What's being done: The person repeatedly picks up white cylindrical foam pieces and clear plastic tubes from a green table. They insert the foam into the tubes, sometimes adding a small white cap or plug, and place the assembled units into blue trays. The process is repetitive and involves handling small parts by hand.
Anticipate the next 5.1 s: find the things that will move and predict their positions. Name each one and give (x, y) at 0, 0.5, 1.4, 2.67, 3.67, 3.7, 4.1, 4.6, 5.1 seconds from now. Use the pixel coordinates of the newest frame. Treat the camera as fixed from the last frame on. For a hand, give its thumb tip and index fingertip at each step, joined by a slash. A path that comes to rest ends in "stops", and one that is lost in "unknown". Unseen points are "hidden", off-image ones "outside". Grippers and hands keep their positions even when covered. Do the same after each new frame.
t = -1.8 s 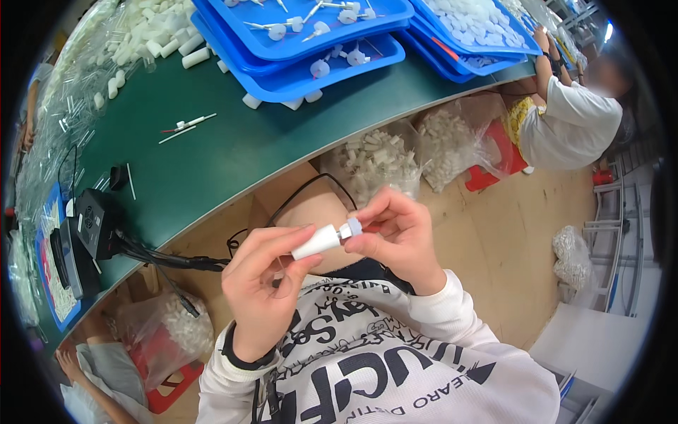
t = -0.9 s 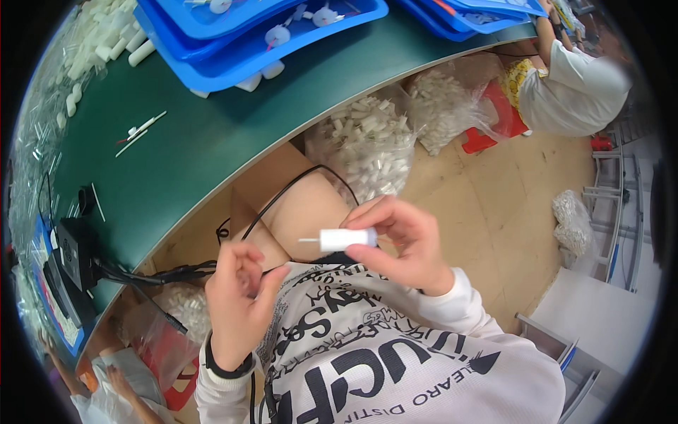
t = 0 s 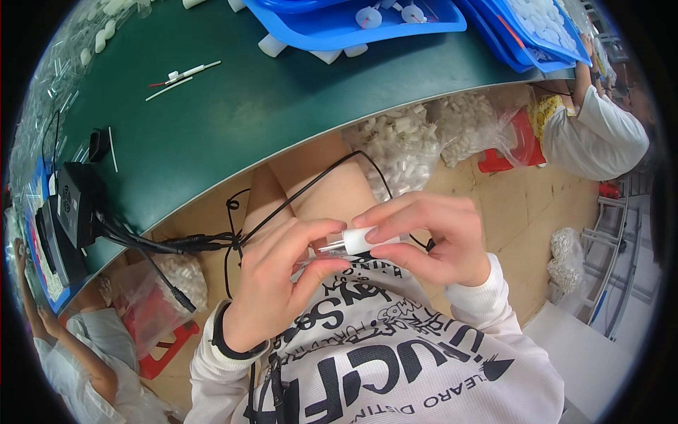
white foam cylinder: (366, 240) (339, 230) (322, 260) (323, 274) (314, 239) (314, 238) (312, 258) (316, 264) (359, 215)
translucent cap with stem and wires: (388, 225) (367, 220) (341, 254) (337, 269) (324, 249) (324, 248) (318, 239) (314, 239) (348, 218)
clear plastic tube: (324, 248) (311, 241) (319, 262) (322, 275) (314, 240) (314, 239) (311, 263) (315, 270) (354, 220)
left hand: (344, 264)/(336, 228) (327, 258)/(317, 216) (323, 270)/(320, 235) (320, 277)/(309, 261) (318, 243)/(300, 237) (319, 243)/(301, 236) (334, 274)/(340, 269) (343, 266)/(352, 252) (344, 229)/(334, 200)
right hand: (381, 250)/(379, 239) (378, 232)/(374, 207) (350, 263)/(340, 240) (345, 279)/(337, 251) (329, 272)/(308, 217) (329, 272)/(308, 217) (390, 251)/(374, 206) (350, 298)/(328, 237) (335, 240)/(332, 202)

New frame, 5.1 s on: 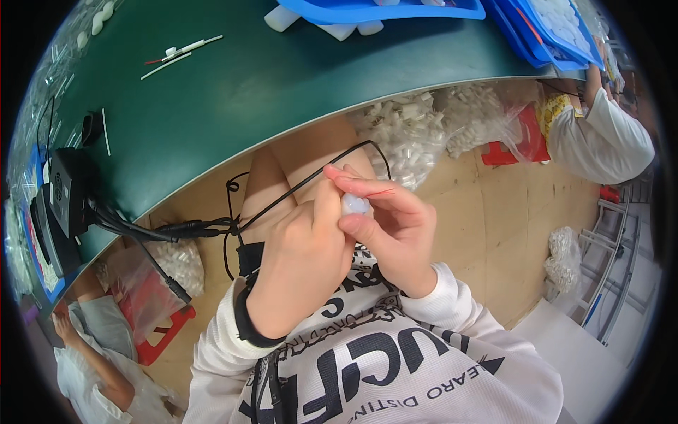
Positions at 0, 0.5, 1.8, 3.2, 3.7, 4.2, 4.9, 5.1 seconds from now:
white foam cylinder: (367, 203) (398, 168) hidden hidden hidden hidden hidden hidden
translucent cap with stem and wires: (356, 206) (421, 163) hidden hidden hidden hidden hidden hidden
clear plastic tube: (361, 208) (389, 171) hidden hidden hidden hidden hidden hidden
white foam cylinder: hidden hidden outside hidden (250, 192) (287, 213) (285, 224) (303, 238)
translucent cap with stem and wires: hidden hidden hidden hidden (594, 151) (482, 173) (381, 198) (359, 224)
clear plastic tube: hidden hidden hidden hidden hidden hidden (246, 261) (266, 272)
left hand: (350, 217)/(341, 186) (385, 185)/(379, 166) outside unknown
right hand: (341, 229)/(340, 189) (418, 162)/(416, 143) (443, 148)/(443, 141) unknown

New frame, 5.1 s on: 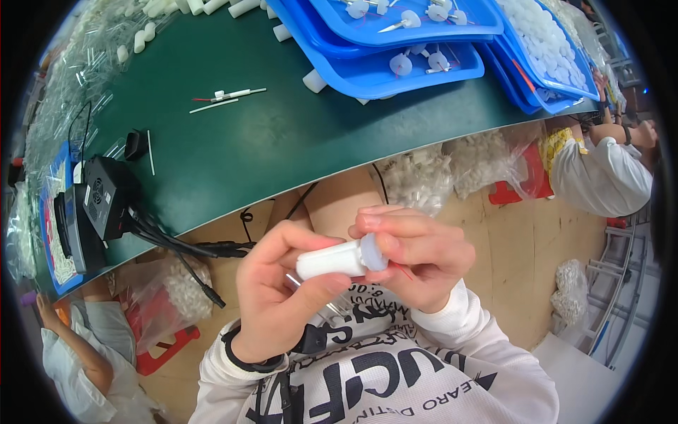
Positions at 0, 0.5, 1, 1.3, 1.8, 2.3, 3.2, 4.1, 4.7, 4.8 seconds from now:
white foam cylinder: (329, 262) (345, 232) (362, 230) (356, 235) (361, 247) (353, 253) (313, 267) (332, 279) (314, 220) (312, 217)
translucent cap with stem and wires: (373, 252) (378, 223) (403, 230) (397, 230) (390, 237) (384, 243) (343, 257) (351, 263) (300, 198) (298, 199)
clear plastic tube: (299, 286) (300, 257) (309, 242) (307, 244) (316, 253) (322, 261) (306, 272) (324, 287) (317, 225) (315, 222)
left hand: (343, 281)/(328, 247) (341, 250)/(329, 215) (280, 224)/(317, 215) (279, 225)/(321, 217) (323, 266)/(320, 228) (336, 275)/(319, 239) (322, 273)/(313, 243) (338, 290)/(334, 257) (303, 218)/(318, 213) (301, 216)/(317, 212)
right hand: (361, 273)/(373, 238) (373, 242)/(378, 198) (366, 253)/(372, 217) (361, 249)/(365, 221) (367, 261)/(373, 238) (385, 264)/(376, 226) (357, 283)/(344, 235) (363, 272)/(350, 257) (331, 236)/(325, 249) (317, 234)/(310, 247)

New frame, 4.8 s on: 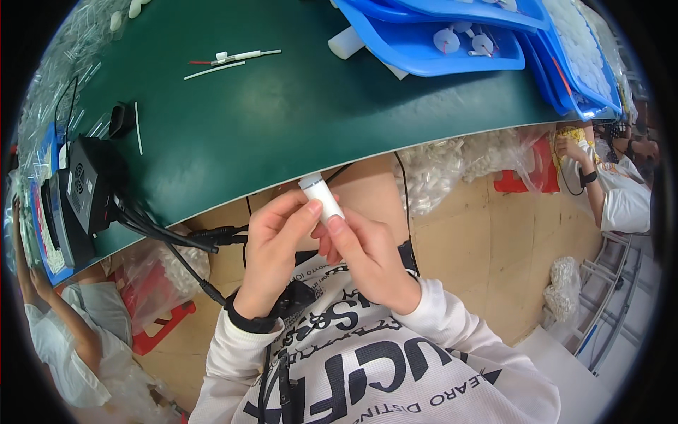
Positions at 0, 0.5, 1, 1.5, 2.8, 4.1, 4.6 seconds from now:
translucent cap with stem and wires: (310, 181) (315, 200) (314, 200) (310, 195) (312, 187) (328, 187) (325, 179)
left hand: (314, 203)/(331, 197) (312, 215)/(324, 205) (301, 209)/(325, 205) (300, 200)/(327, 207) (303, 193)/(321, 217) (319, 210)/(332, 196) (326, 199)/(330, 198)
right hand: (331, 222)/(321, 235) (327, 224)/(307, 207) (326, 220)/(303, 242) (319, 218)/(305, 248) (320, 213)/(301, 241) (341, 224)/(321, 237) (349, 213)/(319, 255)

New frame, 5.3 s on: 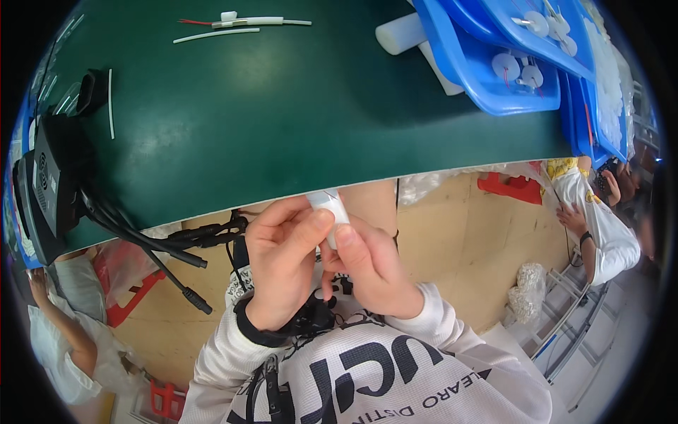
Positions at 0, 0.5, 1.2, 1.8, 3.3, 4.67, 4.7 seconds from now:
white foam cylinder: (334, 213) (319, 212) (388, 279) hidden hidden hidden hidden
translucent cap with stem and wires: (323, 197) (321, 193) (417, 267) hidden hidden hidden hidden
clear plastic tube: (336, 222) (318, 227) (378, 283) hidden hidden hidden hidden
left hand: (316, 216)/(329, 195) (322, 212)/(314, 200) (372, 293)/(355, 279) (356, 337)/(389, 281) unknown
right hand: (342, 227)/(318, 247) (329, 222)/(284, 255) (414, 280)/(420, 253) (463, 141)/(463, 136) unknown

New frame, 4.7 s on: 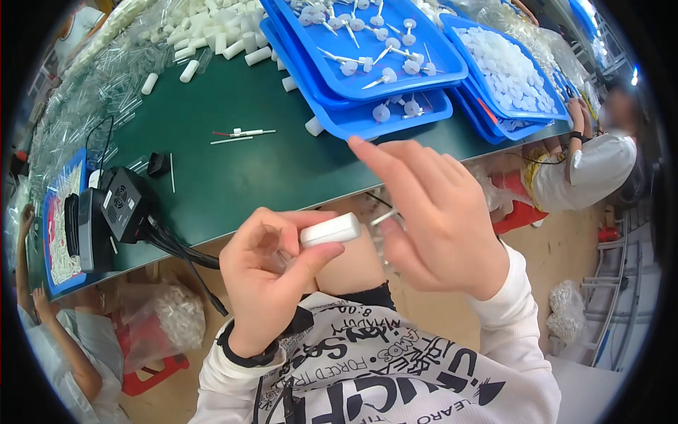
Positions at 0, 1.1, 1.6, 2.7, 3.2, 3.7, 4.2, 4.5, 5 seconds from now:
white foam cylinder: (329, 231) (327, 216) (351, 226) (361, 258) (372, 233) (359, 235) (358, 236) (342, 247) (338, 271)
translucent cap with stem and wires: (389, 215) (384, 197) (390, 202) (389, 254) (405, 232) (394, 231) (384, 231) (366, 238) (356, 265)
clear plastic tube: (283, 260) (286, 250) hidden (313, 277) (327, 250) (334, 246) (335, 243) (330, 252) (327, 277)
left hand: (333, 246)/(294, 250) (334, 231)/(300, 240) (351, 244)/(316, 248) (357, 269)/(331, 264) (347, 255)/(345, 225) (350, 257)/(347, 226) (343, 252)/(337, 226) (342, 262)/(338, 236) (340, 285)/(340, 248)
right hand: (404, 218)/(362, 144) (384, 213)/(366, 144) (381, 223)/(388, 180) (379, 272)/(379, 237) (383, 246)/(373, 222) (370, 244)/(366, 231) (363, 245)/(363, 220) (373, 254)/(369, 228) (365, 274)/(361, 254)

